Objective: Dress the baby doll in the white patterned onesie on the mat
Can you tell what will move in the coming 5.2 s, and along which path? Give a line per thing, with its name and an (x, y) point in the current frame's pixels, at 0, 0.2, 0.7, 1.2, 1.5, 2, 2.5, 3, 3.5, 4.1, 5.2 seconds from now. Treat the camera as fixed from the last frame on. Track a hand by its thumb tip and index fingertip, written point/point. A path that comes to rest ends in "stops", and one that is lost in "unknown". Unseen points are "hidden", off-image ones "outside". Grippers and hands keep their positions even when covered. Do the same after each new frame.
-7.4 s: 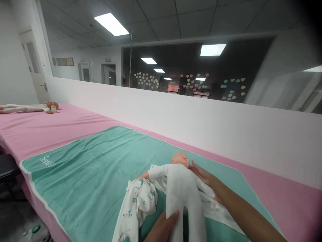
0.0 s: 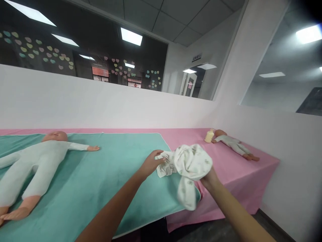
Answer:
white leaf-patterned baby top: (166, 164) (170, 164) (149, 162) (98, 191) (100, 196) outside (118, 204) (112, 188) (113, 198) (121, 185) (124, 165)
white leaf-patterned baby pants: (192, 168) (206, 166) (188, 174) (176, 176) stops
left hand: (165, 160)/(164, 153) (167, 165)/(161, 157) (135, 148)/(132, 153) (94, 163)/(93, 159) (107, 166)/(112, 154) (64, 192)/(70, 165) (114, 184)/(108, 186) (82, 173)/(92, 168) (61, 178)/(65, 169) (83, 165)/(80, 168) (119, 158)/(118, 153)
right hand: (198, 157)/(193, 151) (209, 159)/(203, 152) (188, 163)/(185, 158) unknown

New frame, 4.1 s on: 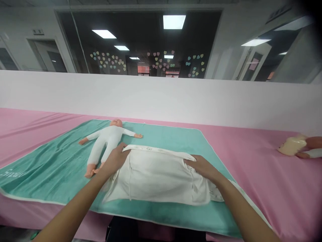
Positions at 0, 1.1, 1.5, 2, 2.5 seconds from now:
white leaf-patterned baby top: (160, 176) (161, 155) stops
left hand: (131, 149)/(129, 151) (157, 148)/(156, 143) (153, 145)/(153, 137) (149, 144)/(153, 135) (157, 149)/(156, 143)
right hand: (186, 160)/(187, 165) (164, 148)/(167, 143) (165, 146)/(169, 139) (166, 144)/(172, 139) (165, 147)/(169, 143)

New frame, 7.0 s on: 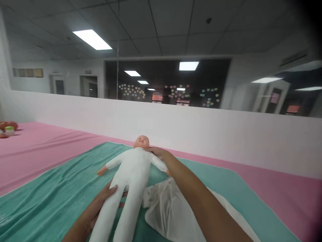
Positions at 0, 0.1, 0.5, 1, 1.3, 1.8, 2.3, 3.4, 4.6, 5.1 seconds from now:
baby doll with white cloth body: (135, 168) (147, 168) (213, 217) (214, 220) (213, 218) (206, 221) (211, 225) (208, 214) (200, 214) (199, 211)
white leaf-patterned baby top: (174, 208) (174, 208) (174, 208) (174, 208) (173, 221) (168, 216) (176, 213) (180, 211) (186, 205) (189, 206)
left hand: (119, 184)/(121, 173) (134, 188)/(132, 175) outside/(195, 212) (208, 240)/(201, 224) (164, 188)/(163, 185) (156, 182)/(154, 184) (187, 198)/(190, 197) (178, 192)/(178, 195) (201, 241)/(195, 224) outside

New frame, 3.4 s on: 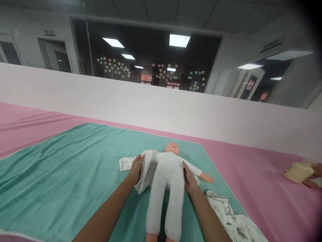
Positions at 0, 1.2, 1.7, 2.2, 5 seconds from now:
baby doll with white cloth body: (169, 169) (163, 170) (159, 168) (156, 166) (156, 166)
white leaf-patterned baby top: (147, 168) (152, 164) (153, 164) (150, 161) (169, 162)
left hand: (145, 156)/(146, 159) (156, 181)/(154, 173) (165, 180)/(166, 182) (178, 163)/(182, 156) unknown
right hand: (181, 163)/(175, 164) (173, 163)/(169, 163) unknown

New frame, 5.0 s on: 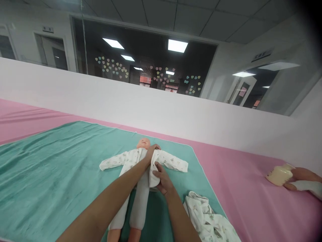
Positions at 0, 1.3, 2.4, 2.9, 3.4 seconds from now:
white leaf-patterned baby top: (151, 161) (137, 167) (137, 174) stops
white leaf-patterned baby pants: (209, 220) (209, 220) outside outside outside
right hand: (155, 171)/(156, 163) (145, 192)/(144, 195) outside unknown

